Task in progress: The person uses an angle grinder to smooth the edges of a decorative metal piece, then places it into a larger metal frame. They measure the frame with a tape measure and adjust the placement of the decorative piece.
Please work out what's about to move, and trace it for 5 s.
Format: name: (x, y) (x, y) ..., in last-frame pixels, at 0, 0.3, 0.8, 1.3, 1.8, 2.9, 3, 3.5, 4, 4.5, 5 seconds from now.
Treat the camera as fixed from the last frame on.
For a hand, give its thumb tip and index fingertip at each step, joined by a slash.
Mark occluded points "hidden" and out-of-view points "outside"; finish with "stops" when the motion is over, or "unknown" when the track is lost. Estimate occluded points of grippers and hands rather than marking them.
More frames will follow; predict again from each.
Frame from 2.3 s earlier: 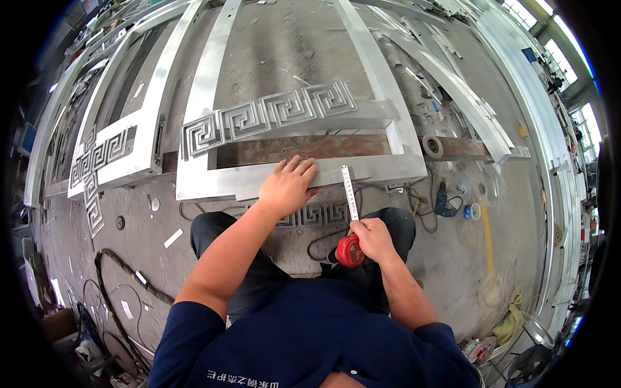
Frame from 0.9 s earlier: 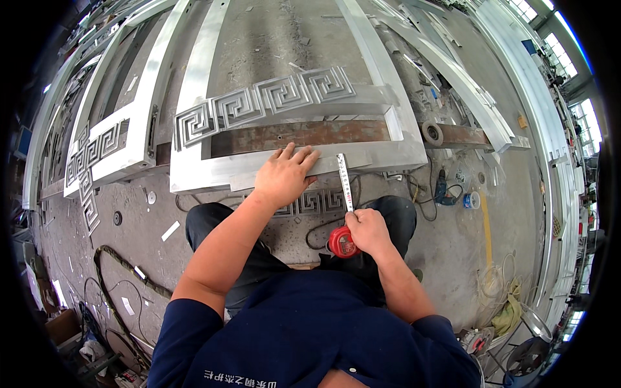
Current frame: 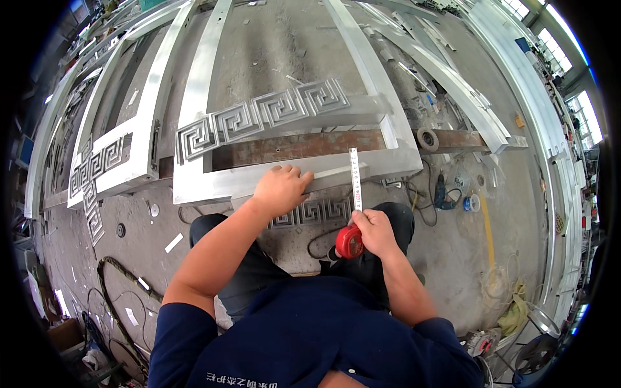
red tape measure: (349, 242) (336, 250) (332, 255) (353, 234) (376, 239) (373, 285) (360, 288) (328, 296) (321, 292) stops
Greek-key decorative metal panel: (258, 114) (258, 114) (258, 114) (258, 114) (262, 112) (268, 269) (269, 278) (290, 277) (281, 275) stops
narrow aluminium strip: (299, 184) (297, 185) (297, 185) (293, 166) stops
left hand: (302, 199)/(304, 177) (310, 191)/(309, 169) (311, 190)/(321, 166) (307, 174)/(305, 154) (285, 138)/(279, 122) (252, 290)/(251, 283) (261, 299)/(260, 290) (275, 300)/(286, 282) (269, 298)/(282, 281) stops
right hand: (352, 213)/(352, 225) (338, 221)/(346, 234) (333, 227)/(341, 241) (362, 209)/(357, 221) (385, 217)/(377, 226) (374, 254)/(367, 263) (355, 258)/(354, 268) (306, 270)/(309, 278) (299, 266)/(303, 277) stops

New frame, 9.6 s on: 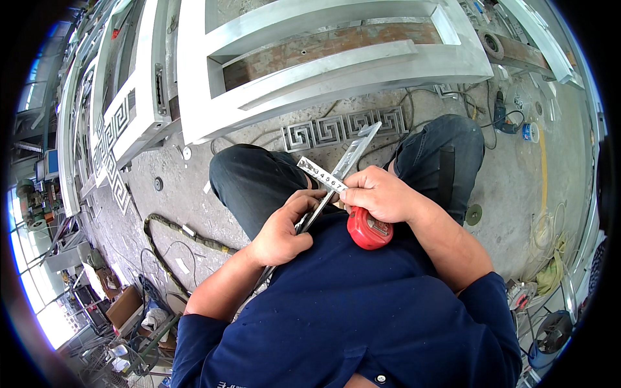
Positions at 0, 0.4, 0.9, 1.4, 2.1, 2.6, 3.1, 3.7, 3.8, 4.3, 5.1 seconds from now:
red tape measure: (370, 229) (370, 229) (369, 229) (369, 230) (368, 227) (474, 163) (469, 154) (463, 149) stops
Greek-key decorative metal panel: (317, 210) (318, 210) (318, 211) (318, 212) (316, 214) (315, 207) (288, 192) (294, 202) stops
left hand: (307, 237)/(323, 214) (303, 237)/(323, 213) (302, 238)/(324, 212) (302, 237)/(324, 214) (308, 237)/(319, 215) (305, 230)/(319, 209) (283, 184)/(275, 181) (321, 185)/(298, 178) stops
right hand: (342, 196)/(346, 208) (342, 196)/(348, 209) (342, 197)/(348, 209) (341, 197)/(347, 209) (342, 197)/(340, 206) (473, 128)/(460, 129) (476, 127)/(467, 125) (470, 123)/(461, 122) stops

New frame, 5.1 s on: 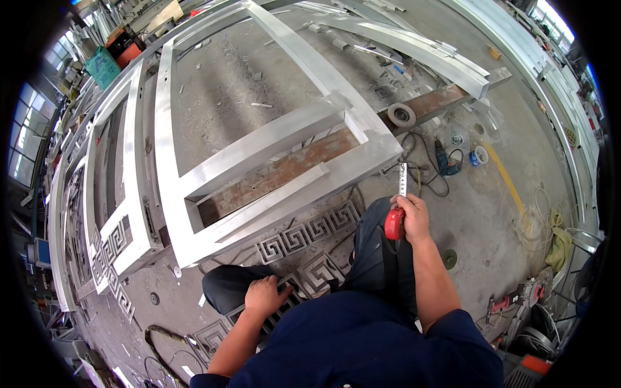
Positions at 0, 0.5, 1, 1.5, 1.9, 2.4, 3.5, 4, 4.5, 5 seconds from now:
red tape measure: (394, 223) (394, 223) (396, 223) (397, 222) (398, 222) (411, 161) (372, 155) (372, 155) (372, 155) hidden
Greek-key decorative metal panel: (274, 303) (274, 304) (275, 304) (275, 306) (274, 306) (270, 307) (262, 322) (265, 320) (266, 364) (176, 341)
left hand: (291, 288)/(273, 287) (291, 289)/(273, 287) (291, 288)/(274, 286) (292, 288)/(274, 285) (292, 288)/(274, 285) (295, 282)/(283, 284) (283, 333)/(242, 301) (281, 336)/(245, 306) (283, 373)/(242, 361) (229, 349)/(217, 342)

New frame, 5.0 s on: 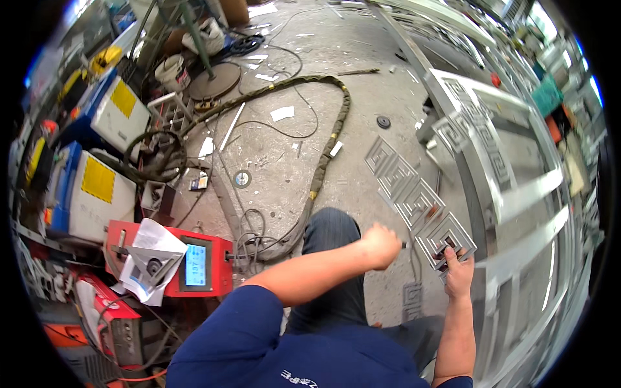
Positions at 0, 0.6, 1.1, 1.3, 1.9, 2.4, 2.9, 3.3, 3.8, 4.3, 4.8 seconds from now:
Greek-key decorative metal panel: (417, 204) (313, 94) (308, 111) (331, 134) (295, 104) (314, 97) (328, 136) (388, 146) (403, 157) (401, 159) (410, 163)
small square metal plate: (278, 114) (278, 114) (278, 114) (278, 114) (278, 114) (278, 114) (271, 167) (262, 205) stops
small square metal plate: (288, 112) (288, 112) (288, 112) (288, 112) (288, 112) (288, 112) (288, 112) (288, 112) (288, 112) (274, 137) (282, 144)
left hand: (383, 263)/(389, 247) (427, 240)/(427, 235) (439, 253)/(441, 244) (436, 257)/(439, 248) (446, 261)/(447, 254) (457, 259)/(458, 256) (459, 260)/(458, 257) (361, 185)/(360, 185) (279, 150)/(269, 146) (279, 145)/(266, 149) (269, 155)/(266, 155)
right hand: (448, 248)/(443, 245) (333, 98)/(333, 104) (339, 109)/(342, 111) (364, 116)/(364, 118) (312, 109)/(314, 109) (340, 99)/(342, 101) (362, 115)/(364, 116) (419, 133)/(418, 131) (432, 142)/(435, 141) (430, 142)/(436, 141) (439, 144)/(446, 144)

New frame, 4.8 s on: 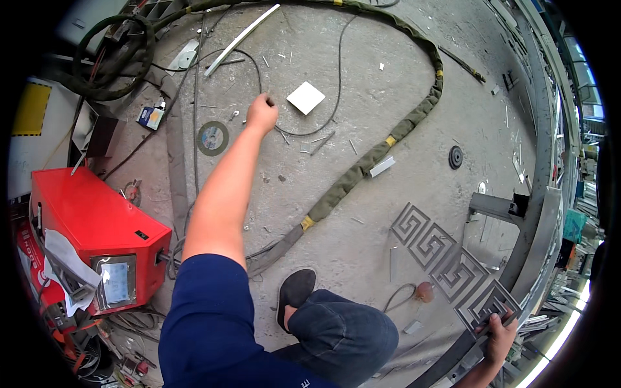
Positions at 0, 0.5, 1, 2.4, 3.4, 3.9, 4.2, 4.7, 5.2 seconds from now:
Greek-key decorative metal panel: (453, 270) (449, 271) (451, 271) outside outside stops
small square metal plate: (227, 199) (227, 199) hidden outside outside outside outside outside outside
small square metal plate: (306, 98) (307, 95) (235, 181) outside outside outside outside outside outside
left hand: (276, 107)/(273, 103) (309, 105)/(288, 95) (239, 183)/(229, 175) outside outside outside outside outside outside
right hand: (495, 314)/(500, 305) (491, 320)/(496, 311) (493, 319)/(496, 309) outside outside outside/(261, 387) (252, 375)/(248, 373) (250, 385)/(243, 382) (261, 375)/(254, 372)

